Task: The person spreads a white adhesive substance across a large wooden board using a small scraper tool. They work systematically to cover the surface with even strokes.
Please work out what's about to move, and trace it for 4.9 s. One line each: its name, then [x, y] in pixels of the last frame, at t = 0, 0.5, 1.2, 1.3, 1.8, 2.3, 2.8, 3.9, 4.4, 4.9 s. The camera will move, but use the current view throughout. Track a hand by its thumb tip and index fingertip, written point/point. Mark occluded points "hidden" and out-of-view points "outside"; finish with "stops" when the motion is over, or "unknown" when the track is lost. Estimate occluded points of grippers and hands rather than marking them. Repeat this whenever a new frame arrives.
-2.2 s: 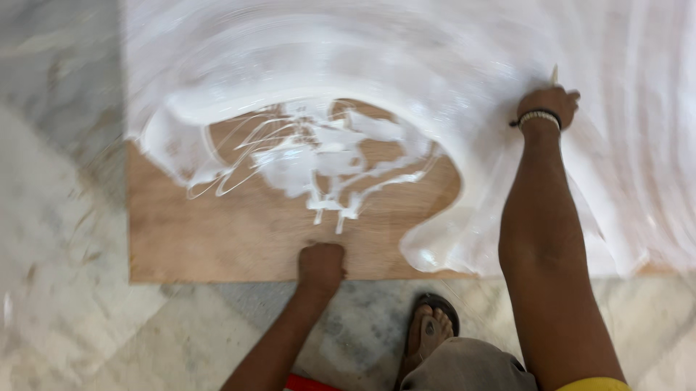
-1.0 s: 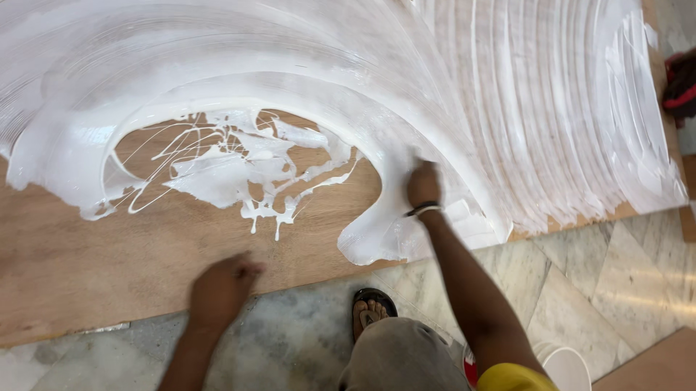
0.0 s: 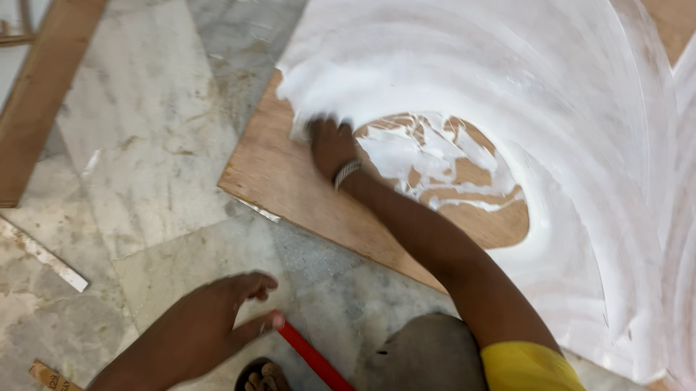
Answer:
small glue-covered scraper: [302, 129] [445, 158] [282, 72] [228, 127] [381, 224] [516, 133] [254, 146] [440, 110] [221, 211] [393, 236]
left hand: [268, 320]/[260, 289] [194, 264]/[156, 230] [205, 297]/[178, 232] [206, 298]/[178, 233] [204, 300]/[176, 224] [202, 296]/[173, 222] [200, 296]/[169, 221] [187, 185]/[169, 196] [162, 192]/[147, 201] unknown
right hand: [323, 141]/[323, 120] [457, 170]/[458, 161] [290, 87]/[294, 73] [245, 129]/[244, 108] [392, 237]/[393, 215] [487, 146]/[516, 140] [276, 151]/[267, 135] [445, 111]/[468, 94] [242, 210]/[224, 190] [406, 247]/[399, 224]

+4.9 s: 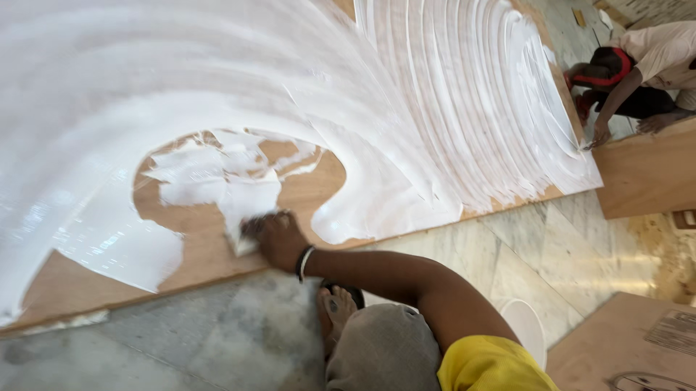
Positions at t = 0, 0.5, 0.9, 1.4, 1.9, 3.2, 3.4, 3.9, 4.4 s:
small glue-covered scraper: [242, 238] [373, 143] [240, 102] [80, 354] [213, 150] [46, 216] outside [375, 133] [105, 188]
right hand: [260, 239]/[241, 224] [346, 167]/[357, 152] [247, 106]/[248, 97] [107, 324]/[85, 333] [217, 158]/[227, 151] [62, 219]/[60, 200] [26, 373]/outside [376, 148]/[385, 146] [129, 180]/[113, 161]

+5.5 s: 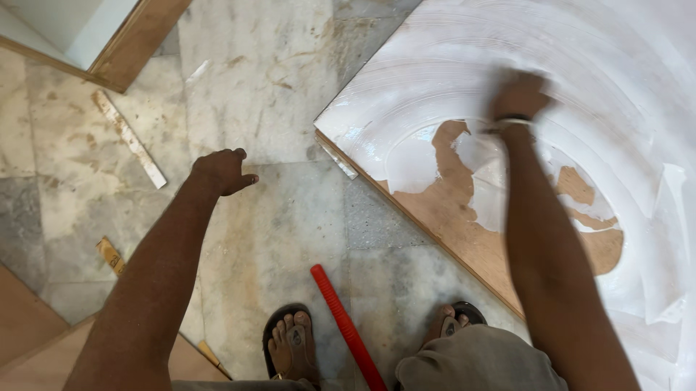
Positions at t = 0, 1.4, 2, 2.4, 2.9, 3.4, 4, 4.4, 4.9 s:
small glue-covered scraper: [500, 80] [491, 99] [494, 237] outside [390, 209] [568, 246] [480, 130] [490, 244] outside
left hand: [256, 180]/[241, 156] [305, 157]/[298, 155] [326, 129]/[309, 137] [316, 129]/[298, 139] [297, 131]/[279, 140] [318, 121]/[305, 140] [341, 135]/[342, 159] [350, 139]/[347, 159] [361, 141]/[350, 162]
right hand: [505, 73]/[527, 70] [503, 98]/[512, 87] [514, 250]/[513, 224] [680, 257]/outside [412, 214]/[398, 205] [581, 271]/[594, 253] [493, 142]/[500, 139] [493, 258]/[491, 232] outside

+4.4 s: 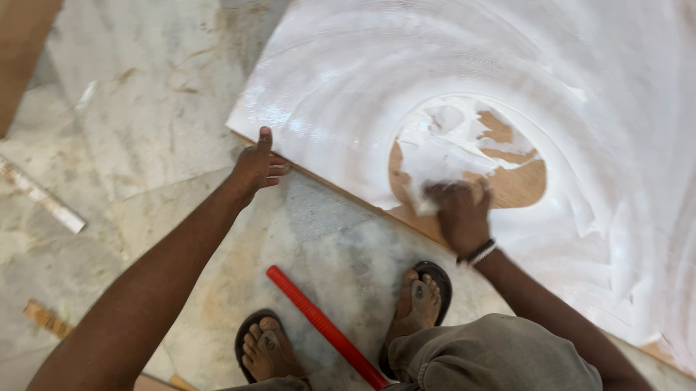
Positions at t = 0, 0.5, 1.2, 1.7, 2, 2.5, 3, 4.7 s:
small glue-covered scraper: [425, 199] [640, 219] [385, 255] [546, 221] [616, 189] [397, 211] [476, 225] hidden
left hand: [264, 127]/[273, 149] [276, 127]/[276, 151] [243, 113]/[233, 124] [283, 119]/[272, 119] [289, 126]/[276, 121] [300, 135]/[286, 122] [365, 139]/[361, 130] [495, 312]/[495, 316]
right hand: [431, 211]/[424, 187] [630, 218]/[656, 228] [405, 248]/[388, 236] [543, 233]/[547, 219] [585, 201]/[634, 201] [416, 219]/[401, 203] [494, 246]/[489, 215] [433, 170]/[425, 151]

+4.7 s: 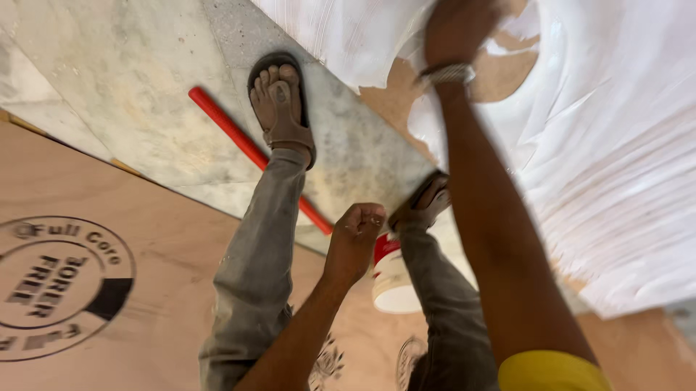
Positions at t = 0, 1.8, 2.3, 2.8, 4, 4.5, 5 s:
small glue-covered scraper: hidden [488, 140] [539, 201] hidden [571, 50] [438, 190] [548, 227]
left hand: [379, 217]/[381, 216] [395, 251]/[399, 250] [440, 267]/[434, 268] [411, 253]/[410, 252] [424, 258]/[424, 257] [428, 261]/[430, 258] [431, 264]/[428, 264]
right hand: [403, 35]/[405, 2] [483, 166]/[474, 146] [570, 186]/[571, 189] [406, 101]/[400, 80] [550, 85]/[573, 68] [452, 201]/[438, 188] [531, 211]/[539, 196]

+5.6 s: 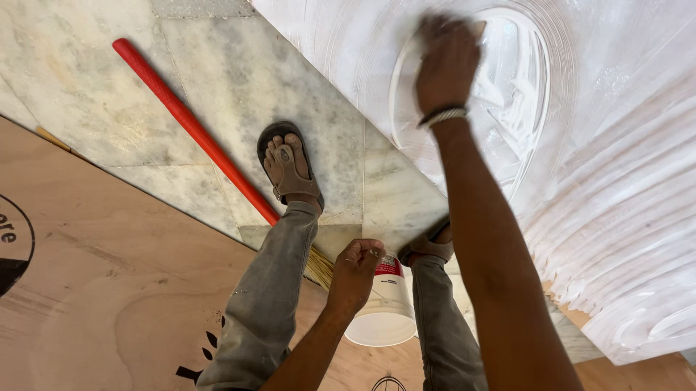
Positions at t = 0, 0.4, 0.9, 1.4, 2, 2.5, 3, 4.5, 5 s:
small glue-covered scraper: [424, 29] [469, 171] [565, 230] [538, 203] [499, 164] [567, 221] hidden hidden [540, 189]
left hand: [378, 245]/[381, 248] [407, 261]/[408, 261] [425, 281]/[430, 280] [402, 267]/[406, 268] [424, 282]/[426, 282] [424, 278]/[426, 276] [427, 263]/[428, 263] [413, 258]/[416, 258] [415, 270]/[416, 271]
right hand: [444, 63]/[438, 37] [478, 196]/[470, 175] [557, 225]/[563, 225] [448, 38]/[452, 10] [505, 190]/[509, 166] [599, 199]/[607, 195] [428, 106]/[429, 82] unknown

